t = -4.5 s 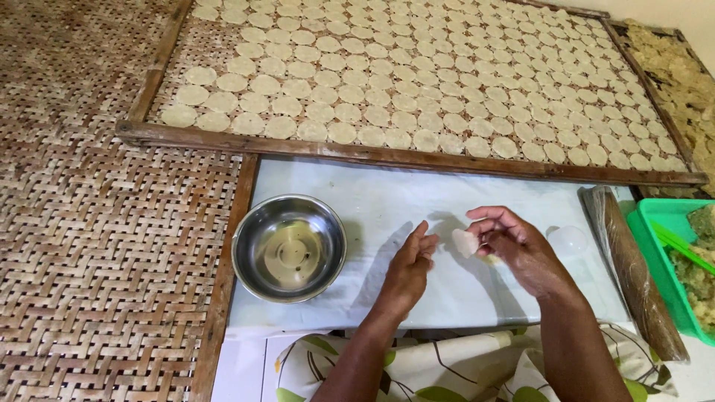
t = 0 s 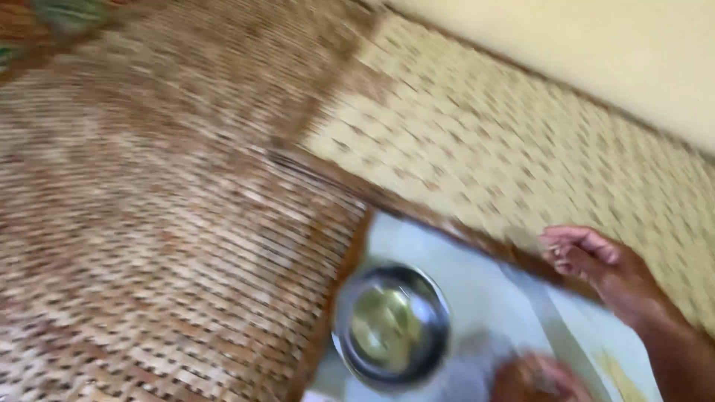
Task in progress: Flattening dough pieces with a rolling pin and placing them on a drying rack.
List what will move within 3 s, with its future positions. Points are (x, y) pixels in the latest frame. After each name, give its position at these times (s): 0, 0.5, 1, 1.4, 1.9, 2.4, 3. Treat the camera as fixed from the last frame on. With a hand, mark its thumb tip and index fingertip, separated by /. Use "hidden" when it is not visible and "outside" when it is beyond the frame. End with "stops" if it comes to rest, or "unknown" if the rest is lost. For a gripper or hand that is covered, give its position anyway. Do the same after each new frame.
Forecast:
thin round dough disc: hidden (608, 367) (586, 362) (593, 361) (600, 366) (584, 381) (565, 367)
left hand: (547, 381)/(546, 378) (492, 317)/(512, 334) (505, 326)/(516, 325) (520, 335)/(531, 335) (524, 341)/(534, 341) (514, 323)/(538, 321) (500, 318)/(520, 312)
right hand: (566, 244)/(550, 236) (706, 399)/(697, 379) (560, 360)/(570, 347) (583, 362)/(580, 337) (615, 352)/(599, 341) (613, 355)/(582, 335) (568, 358)/(568, 329)

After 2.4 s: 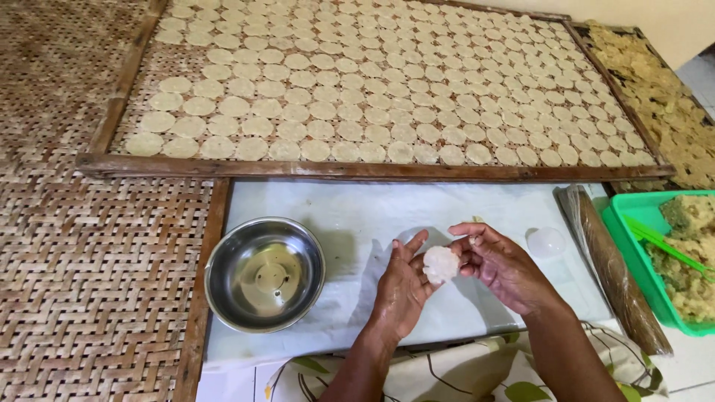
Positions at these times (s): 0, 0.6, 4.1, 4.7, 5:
left hand: (394, 241)/(424, 233) (387, 241)/(411, 232) (415, 284)/(411, 284) (415, 264)/(418, 252) (437, 286)/(434, 277)
right hand: (475, 238)/(454, 232) (448, 254)/(446, 231) (342, 121)/(329, 107) (553, 285)/(545, 269) (565, 285)/(554, 268)

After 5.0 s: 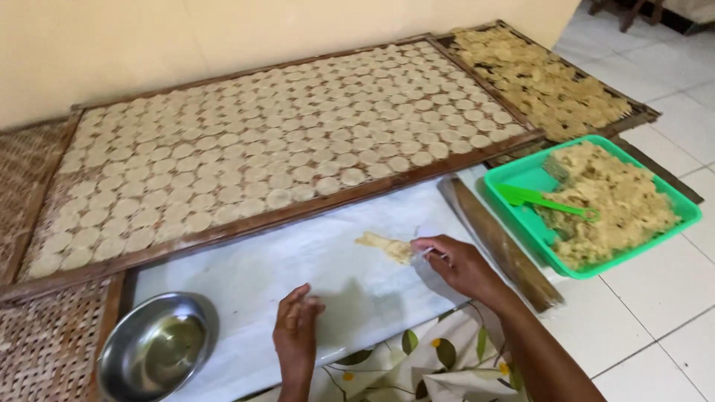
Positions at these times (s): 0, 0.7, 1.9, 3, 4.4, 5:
green plastic spatula: (542, 201) (501, 183) (612, 225) (575, 229) (532, 220) (492, 195)
coarse dough lump: hidden hidden hidden (530, 227) (491, 197) (472, 173)
left hand: (313, 300)/(314, 292) (272, 293)/(260, 277) (265, 295)/(256, 283) (265, 289)/(262, 282) (266, 287)/(267, 277) (268, 292)/(271, 280)
right hand: (427, 257)/(415, 244) (511, 193)/(509, 177) (617, 228)/(610, 213) (592, 237)/(569, 221) (533, 220)/(529, 195) (495, 198)/(486, 172)

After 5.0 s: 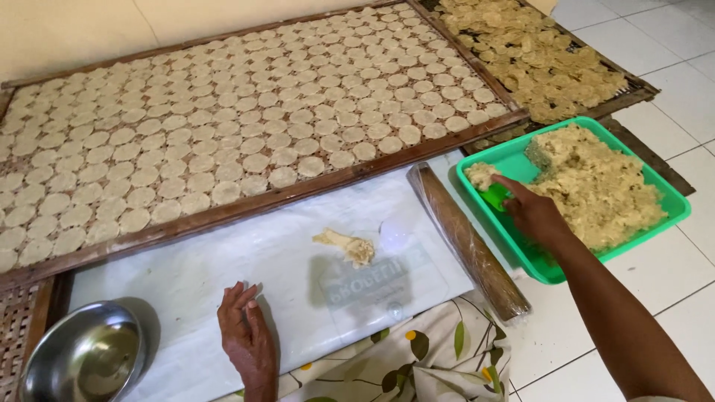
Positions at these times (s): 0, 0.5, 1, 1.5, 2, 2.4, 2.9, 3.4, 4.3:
green plastic spatula: (502, 200) (460, 229) (341, 293) (414, 255) (414, 272) (382, 250) (380, 234) (466, 214) (641, 248)
smooth pale dough scrap: (347, 246) (347, 246) (347, 246) (347, 246) (366, 255) (357, 238) (363, 231) (370, 224) (370, 224)
coarse dough lump: (480, 175) (428, 198) (296, 296) stops
left hand: (250, 303)/(255, 289) (255, 303)/(258, 289) (288, 311)/(277, 289) (289, 324)/(279, 299) (276, 330)/(269, 307) (271, 331)/(266, 309) (276, 328)/(271, 304) (283, 324)/(278, 296) (272, 321)/(271, 297)
right hand: (504, 203)/(496, 175) (467, 238)/(452, 200) (370, 299)/(307, 291) (423, 271)/(418, 233) (418, 277)/(417, 252) (385, 254)/(381, 229) (403, 253)/(379, 225) (476, 229)/(477, 189) (655, 253)/(658, 246)

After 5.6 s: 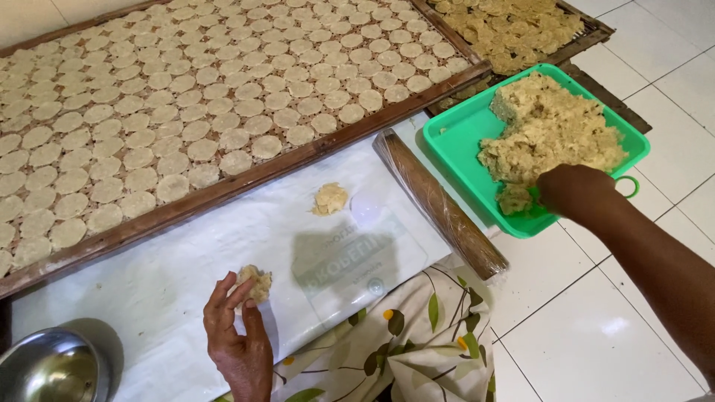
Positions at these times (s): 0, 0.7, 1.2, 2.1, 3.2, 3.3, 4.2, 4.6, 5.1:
green plastic spatula: (550, 193) (504, 154) (486, 166) (372, 239) (282, 286) (284, 281) (491, 193) (502, 205) (502, 205)
plastic-wrapped wooden rolling pin: (440, 203) (440, 203) (440, 203) (440, 203) (440, 203) (440, 203) (440, 203) (456, 229) (404, 240)
coarse dough lump: (514, 199) (470, 164) (465, 154) (347, 207) hidden hidden hidden hidden hidden
left hand: (249, 306)/(251, 283) (227, 319)/(223, 298) (231, 323)/(232, 301) (208, 352)/(195, 319) (284, 327)/(272, 286) (285, 326)/(278, 278) (271, 311)/(223, 293) (272, 297)/(249, 258) (271, 295)/(272, 248)
right hand: (549, 207)/(553, 200) (520, 165)/(508, 150) (489, 167)/(498, 168) (374, 229)/(376, 240) (326, 294)/(288, 278) (327, 299)/(290, 280) (484, 211)/(489, 191) (452, 238)/(464, 189) (427, 263)/(427, 208)

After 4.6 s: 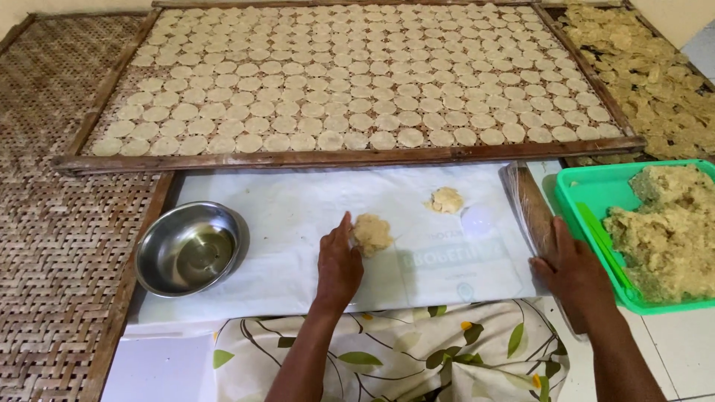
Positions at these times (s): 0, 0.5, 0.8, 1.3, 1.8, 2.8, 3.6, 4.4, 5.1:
plastic-wrapped wooden rolling pin: (547, 243) (497, 229) (432, 229) (404, 223) (402, 237) (407, 266) (400, 265) (401, 267) (397, 201)
smooth pale dough scrap: (445, 201) (445, 201) (445, 201) (445, 201) (445, 201) (444, 200) (398, 212) (387, 205) (387, 205)
left hand: (351, 253)/(346, 214) (352, 252)/(367, 211) (343, 223)/(352, 189) (368, 205)/(360, 180) (372, 231)/(357, 204) (390, 274)/(364, 239) (394, 282)/(367, 247) (390, 297)/(373, 259) (373, 236)/(360, 199)
right hand: (532, 260)/(561, 218) (504, 270)/(519, 220) (456, 270)/(458, 215) (409, 247)/(394, 210) (406, 238)/(406, 208) (462, 190)/(454, 196) (418, 209)/(408, 197) (425, 266)/(424, 234) (427, 187)/(432, 191)

